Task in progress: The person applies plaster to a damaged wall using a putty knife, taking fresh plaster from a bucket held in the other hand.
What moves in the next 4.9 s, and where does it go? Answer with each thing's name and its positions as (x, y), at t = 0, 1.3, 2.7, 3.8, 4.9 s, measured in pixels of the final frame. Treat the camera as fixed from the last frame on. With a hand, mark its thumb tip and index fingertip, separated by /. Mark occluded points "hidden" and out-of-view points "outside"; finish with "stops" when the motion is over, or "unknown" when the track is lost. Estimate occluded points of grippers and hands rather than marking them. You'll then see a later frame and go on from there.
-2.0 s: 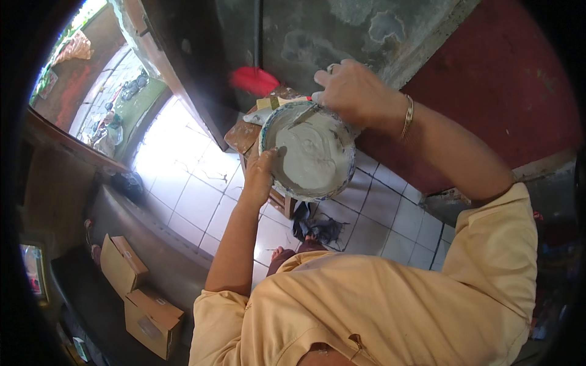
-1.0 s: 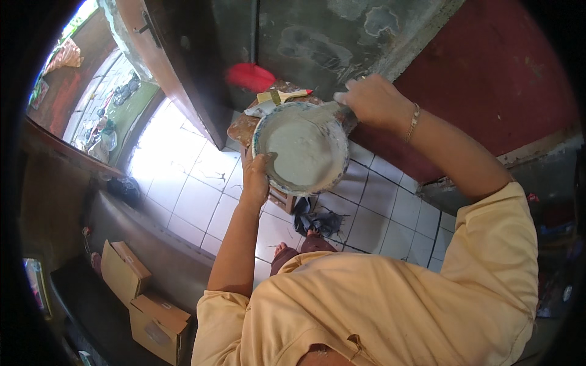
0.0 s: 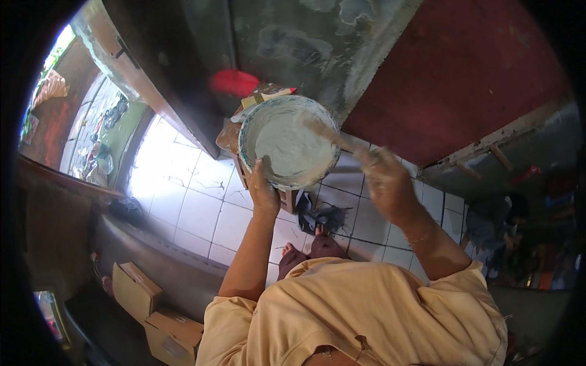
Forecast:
white and blue plaster bucket: (289, 143) (391, 164) (460, 173) (478, 183) (469, 172)
plaster-covered putty knife: (346, 144) (461, 184) (470, 173) (487, 186) (482, 179)
left hand: (259, 161)/(259, 151) (372, 185)/(361, 170) (457, 188)/(445, 180) (479, 195)/(467, 192) (470, 187)/(461, 183)
right hand: (369, 171)/(359, 149) (474, 201)/(469, 186) (481, 175)/(474, 168) (493, 188)/(490, 181) (487, 187)/(488, 179)

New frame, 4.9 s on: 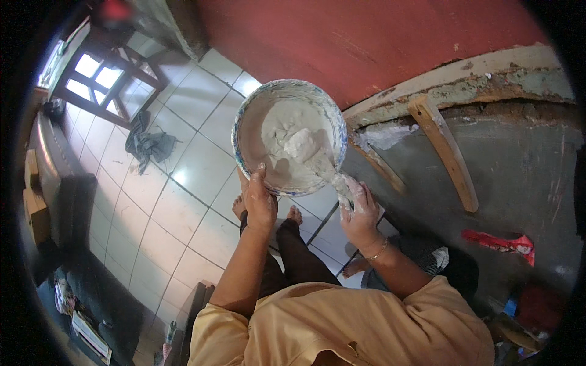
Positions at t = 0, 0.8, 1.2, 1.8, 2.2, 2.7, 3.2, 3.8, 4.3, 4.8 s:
white and blue plaster bucket: (289, 137) (327, 153) (324, 151) (348, 156) (356, 163) (357, 162) (351, 159) (334, 157) (331, 155) (335, 152)
plaster-covered putty knife: (330, 173) (358, 183) (354, 183) (393, 165) (406, 158) (413, 162) (421, 177) (406, 158) stops
left hand: (262, 169)/(253, 151) (304, 177)/(303, 165) (306, 182)/(301, 168) (334, 180)/(321, 166) (346, 189)/(326, 172) (347, 187)/(326, 173) (339, 182)/(321, 161) (322, 178)/(305, 159) (316, 178)/(302, 159) (322, 174)/(305, 153)
right hand: (343, 200)/(348, 180) (365, 207)/(369, 189) (360, 205)/(365, 188) (395, 188)/(399, 175) (409, 172)/(403, 166) (417, 178)/(413, 169) (426, 194)/(420, 184) (413, 173)/(409, 164) (412, 171)/(406, 167) (418, 169)/(407, 165)

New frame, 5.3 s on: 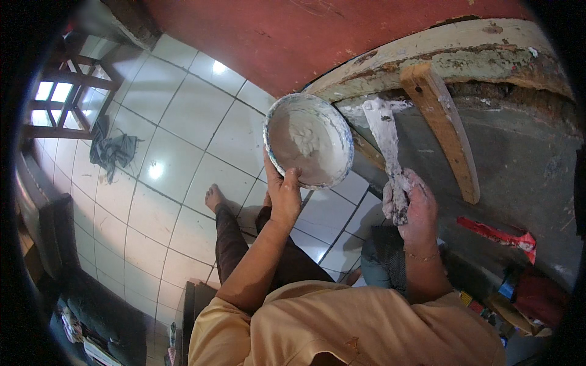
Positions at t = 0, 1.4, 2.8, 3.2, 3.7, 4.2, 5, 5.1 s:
white and blue plaster bucket: (309, 141) (300, 141) (297, 143) (289, 144) stops
plaster-covered putty knife: (393, 163) (414, 168) (412, 144) (370, 148) (422, 147) (428, 144) (370, 144) (376, 136)
left hand: (294, 171)/(270, 143) (286, 173)/(265, 147) (281, 170)/(262, 150) (274, 170)/(256, 153) (276, 166)/(256, 153) (280, 168)/(257, 152) (275, 170)/(256, 153) (274, 170)/(257, 152)
right hand: (407, 179)/(394, 172) (422, 187)/(405, 180) (417, 159)/(405, 150) (379, 155)/(367, 154) (427, 163)/(417, 156) (439, 157)/(422, 148) (381, 155)/(373, 154) (383, 145)/(378, 145)

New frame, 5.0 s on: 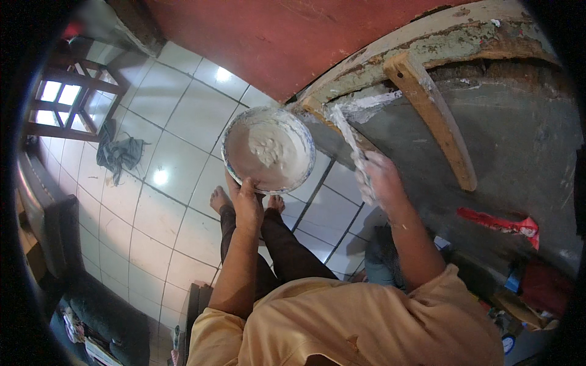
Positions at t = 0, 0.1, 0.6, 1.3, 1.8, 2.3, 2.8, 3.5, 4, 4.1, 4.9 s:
white and blue plaster bucket: (268, 151) (270, 149) (264, 149) (283, 160) (282, 187) (268, 174) (328, 156) (427, 144) (426, 144) (426, 147) (431, 151)
plaster-covered putty knife: (354, 147) (362, 139) (363, 133) (351, 171) (354, 161) (311, 212) (391, 208) (460, 194) (464, 181) (463, 180) (515, 162)
left hand: (251, 176)/(236, 159) (251, 176)/(237, 158) (246, 179)/(234, 159) (250, 190)/(238, 159) (233, 213)/(220, 166) (211, 203)/(204, 163) (248, 218)/(229, 148) (382, 193)/(348, 125) (377, 198)/(343, 126) (379, 201)/(346, 127) (384, 203)/(353, 134)
right hand: (366, 159)/(358, 158) (371, 148)/(365, 149) (370, 146)/(369, 150) (387, 189)/(378, 170) (386, 174)/(372, 162) (344, 232)/(331, 204) (404, 244)/(410, 206) (468, 223)/(483, 201) (469, 210)/(483, 185) (470, 210)/(482, 184) (519, 200)/(511, 180)

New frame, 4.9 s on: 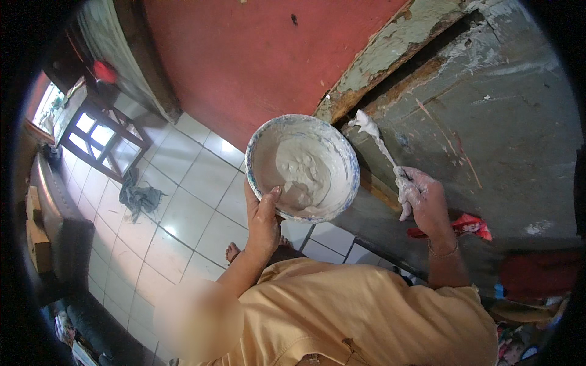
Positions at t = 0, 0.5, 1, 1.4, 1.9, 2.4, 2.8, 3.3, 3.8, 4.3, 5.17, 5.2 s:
white and blue plaster bucket: (302, 168) (307, 171) (315, 177) (313, 176) (297, 179) (262, 182) (262, 186) (259, 184) (262, 188) (263, 190) (256, 192) (255, 192)
plaster-covered putty knife: (390, 160) (400, 136) (411, 144) (426, 138) (438, 139) (412, 156) (405, 147) (428, 144) (423, 150) (419, 146) (413, 149) (412, 149)
left hand: (274, 190)/(265, 168) (286, 192)/(268, 172) (294, 194)/(276, 172) (291, 192)/(274, 170) (269, 200)/(260, 178) (240, 205)/(232, 184) (239, 206)/(231, 186) (237, 204)/(229, 184) (238, 206)/(232, 185) (238, 209)/(233, 186) (234, 210)/(229, 189) (234, 210)/(228, 189)
right hand: (404, 184)/(396, 175) (414, 146)/(402, 154) (426, 147)/(416, 154) (442, 149)/(428, 136) (456, 149)/(443, 136) (433, 167)/(419, 155) (418, 154)/(406, 146) (445, 153)/(430, 141) (438, 157)/(425, 146) (433, 156)/(424, 151) (420, 162)/(418, 154) (420, 161)/(418, 153)

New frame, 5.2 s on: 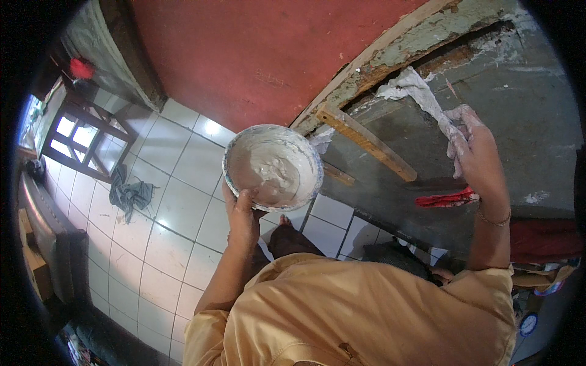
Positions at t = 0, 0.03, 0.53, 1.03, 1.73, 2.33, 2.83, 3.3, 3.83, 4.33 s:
white and blue plaster bucket: (273, 168) (272, 169) (269, 169) (269, 169) (266, 173) (262, 175) (262, 177) (250, 178) (245, 180) (244, 183)
plaster-covered putty knife: (442, 121) (442, 121) (438, 125) (429, 123) (423, 138) (423, 134) (415, 138) (407, 142) (401, 127) (386, 135)
left hand: (252, 191)/(239, 168) (251, 191)/(239, 169) (247, 193)/(236, 170) (246, 193)/(235, 170) (243, 196)/(232, 173) (242, 199)/(229, 175) (239, 202)/(227, 177) (226, 203)/(215, 182) (221, 202)/(209, 183) (219, 203)/(209, 185)
right hand: (450, 134)/(446, 126) (450, 133)/(446, 125) (453, 136)/(445, 127) (439, 135)/(439, 130) (435, 147)/(428, 143) (435, 144)/(429, 139) (426, 147)/(420, 142) (419, 146)/(414, 144) (406, 135)/(403, 134) (389, 142)/(389, 140)

